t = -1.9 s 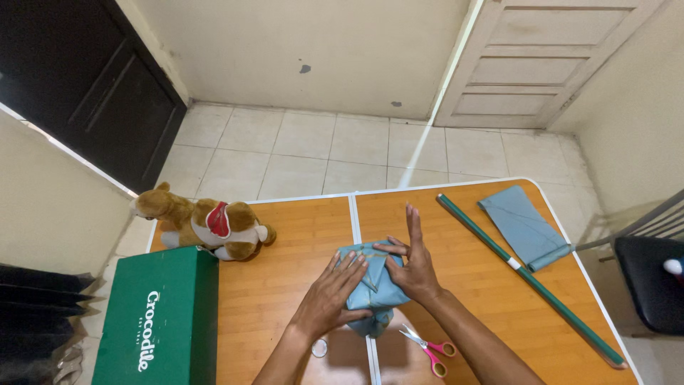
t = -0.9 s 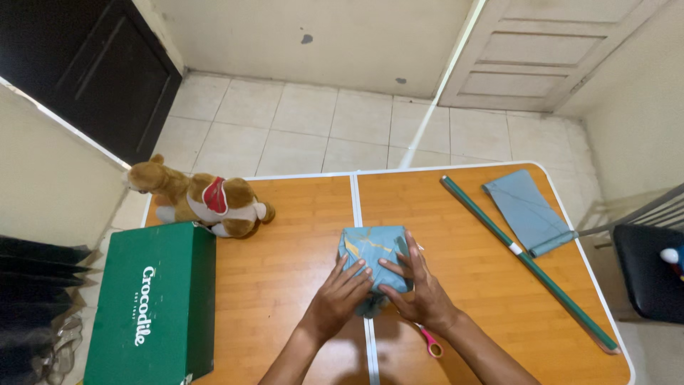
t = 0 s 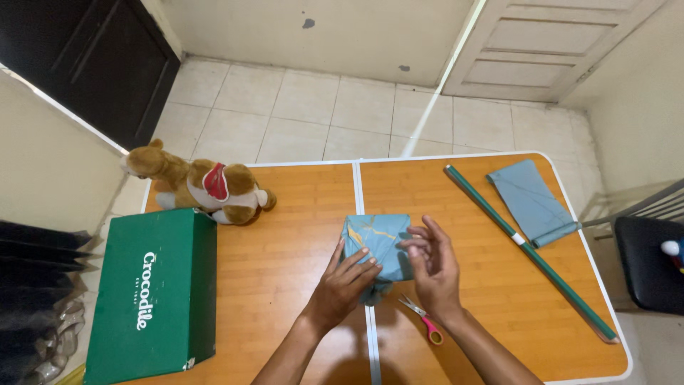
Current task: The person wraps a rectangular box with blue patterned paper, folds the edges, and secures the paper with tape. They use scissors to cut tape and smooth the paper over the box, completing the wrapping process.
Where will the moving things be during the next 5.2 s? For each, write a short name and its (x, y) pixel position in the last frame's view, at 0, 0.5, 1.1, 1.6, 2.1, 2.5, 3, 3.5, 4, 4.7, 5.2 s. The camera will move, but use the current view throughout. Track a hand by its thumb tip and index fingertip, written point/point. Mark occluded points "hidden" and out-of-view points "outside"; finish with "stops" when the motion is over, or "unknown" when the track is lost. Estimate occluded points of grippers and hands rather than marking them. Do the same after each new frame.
small roll of clear tape with yellow core: hidden hidden hidden hidden hidden hidden hidden hidden (327, 309) (375, 319) (382, 318)
left hand: (367, 289)/(379, 268) (372, 282)/(371, 263) (372, 281)/(372, 258) (371, 283)/(375, 258) (373, 282)/(378, 261) (374, 285)/(382, 259) (380, 284)/(383, 257) (321, 300)/(315, 276) (328, 322)/(326, 298) (382, 338)/(377, 325) (383, 333)/(380, 320)
right hand: (408, 252)/(425, 218) (392, 261)/(411, 228) (381, 261)/(412, 225) (378, 262)/(410, 219) (388, 269)/(431, 227) (391, 274)/(432, 233) (395, 283)/(433, 233) (396, 290)/(430, 236) (386, 313)/(395, 268) (386, 337)/(381, 314) (392, 337)/(397, 306)

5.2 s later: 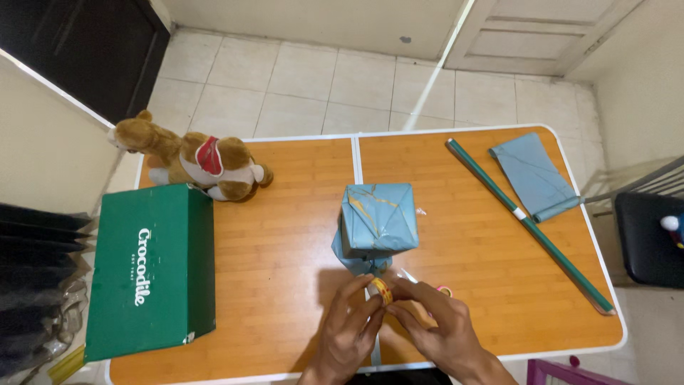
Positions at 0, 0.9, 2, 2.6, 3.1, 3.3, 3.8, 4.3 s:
small roll of clear tape with yellow core: (379, 291) (387, 289) (396, 290) (396, 285) (391, 283) (391, 282) (401, 289) (400, 291)
left hand: (381, 307)/(378, 294) (378, 307)/(385, 289) (400, 308)/(396, 293) (402, 304)/(396, 288) (397, 300)/(391, 283) (400, 299)/(392, 289) (405, 308)/(399, 295) (407, 310)/(400, 296)
right hand: (389, 310)/(395, 279) (403, 300)/(404, 291) (410, 298)/(407, 272) (418, 293)/(415, 281) (410, 301)/(409, 297) (425, 284)/(422, 281) (437, 255)/(435, 252) (435, 261)/(432, 257)

